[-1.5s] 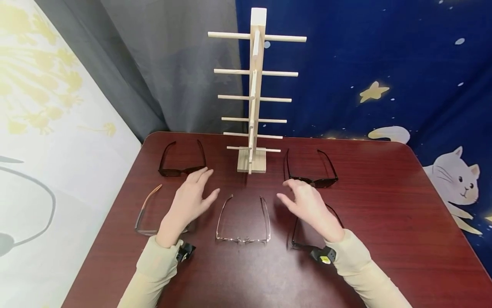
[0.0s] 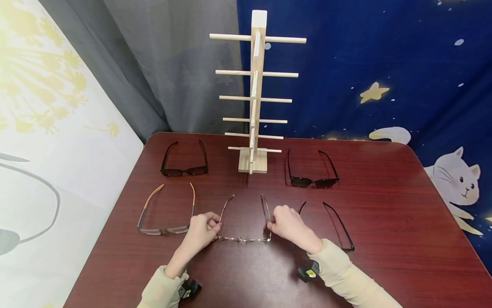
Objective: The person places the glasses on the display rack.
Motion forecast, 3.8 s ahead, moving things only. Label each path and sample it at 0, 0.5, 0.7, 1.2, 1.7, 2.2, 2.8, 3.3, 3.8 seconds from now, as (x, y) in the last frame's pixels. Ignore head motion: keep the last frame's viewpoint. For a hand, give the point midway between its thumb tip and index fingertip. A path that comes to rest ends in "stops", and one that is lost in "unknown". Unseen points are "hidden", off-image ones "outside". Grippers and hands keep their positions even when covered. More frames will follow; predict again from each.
thin wire-frame glasses: (244, 239) (245, 226) (246, 219) (253, 194) (254, 174) (251, 169) stops
left hand: (216, 224) (216, 213) (217, 205) (224, 181) (226, 164) (224, 159) stops
right hand: (268, 227) (268, 213) (269, 206) (274, 182) (273, 166) (269, 160) stops

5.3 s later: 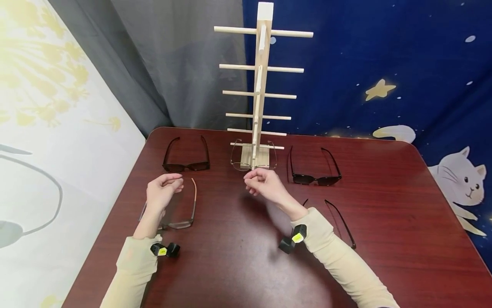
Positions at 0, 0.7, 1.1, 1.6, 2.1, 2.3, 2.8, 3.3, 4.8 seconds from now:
gray glasses with orange temples: (167, 225) (167, 225) (167, 225) (166, 225) (166, 225) (168, 224) (175, 217) (195, 208) (248, 176)
left hand: (176, 177) (145, 194) (137, 199) (141, 201) (141, 202) (141, 200) (148, 191) (166, 178) (217, 147)
right hand: (240, 181) (205, 205) (194, 209) (187, 212) (187, 212) (188, 209) (200, 201) (221, 192) (273, 163)

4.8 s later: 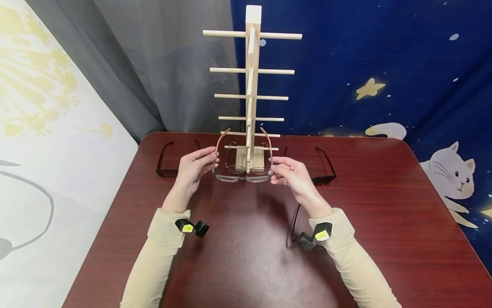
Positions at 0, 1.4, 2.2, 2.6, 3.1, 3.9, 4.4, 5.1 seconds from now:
gray glasses with orange temples: (242, 178) (249, 157) stops
left hand: (211, 151) (218, 138) (210, 145) (200, 155) (179, 168) (150, 177) (147, 170) (150, 166)
right hand: (267, 164) (271, 147) (276, 152) (272, 163) (248, 186) (214, 192) (207, 185) (203, 169)

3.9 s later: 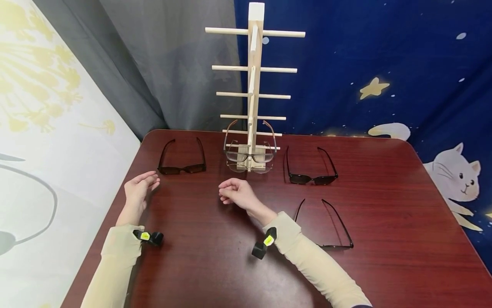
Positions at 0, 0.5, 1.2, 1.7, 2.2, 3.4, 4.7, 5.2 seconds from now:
brown sunglasses: (181, 169) (181, 169) (181, 169) (181, 167) (178, 170) (157, 181) (209, 170) (231, 164)
left hand: (152, 175) (148, 167) (152, 164) (153, 164) (150, 165) (123, 174) (171, 154) (194, 146)
right hand: (215, 190) (208, 183) (205, 167) (202, 161) (201, 164) (186, 168) (244, 158) (265, 154)

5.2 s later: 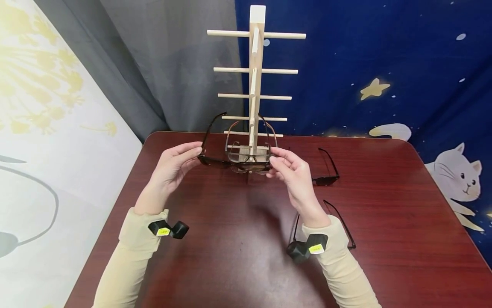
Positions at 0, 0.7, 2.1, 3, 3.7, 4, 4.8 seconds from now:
brown sunglasses: (233, 164) (250, 146) (252, 140) stops
left hand: (196, 147) (213, 132) (216, 130) (221, 155) (245, 180) (255, 193) (283, 221)
right hand: (267, 154) (280, 138) (280, 135) (291, 154) (305, 174) (315, 185) (348, 217)

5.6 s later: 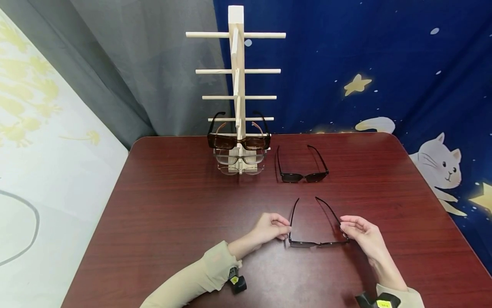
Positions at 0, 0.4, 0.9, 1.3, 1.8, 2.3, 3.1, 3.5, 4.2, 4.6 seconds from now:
black sunglasses: (317, 245) (320, 245) (322, 236) (324, 225) (318, 201) (303, 182) (255, 153) (240, 140) (234, 120) (236, 119)
left hand: (288, 229) (289, 230) (289, 219) (289, 206) (279, 180) (261, 162) (210, 135) (198, 120) (194, 102) (198, 102)
right hand: (337, 224) (337, 226) (344, 217) (348, 204) (343, 180) (330, 157) (286, 123) (271, 111) (262, 97) (263, 98)

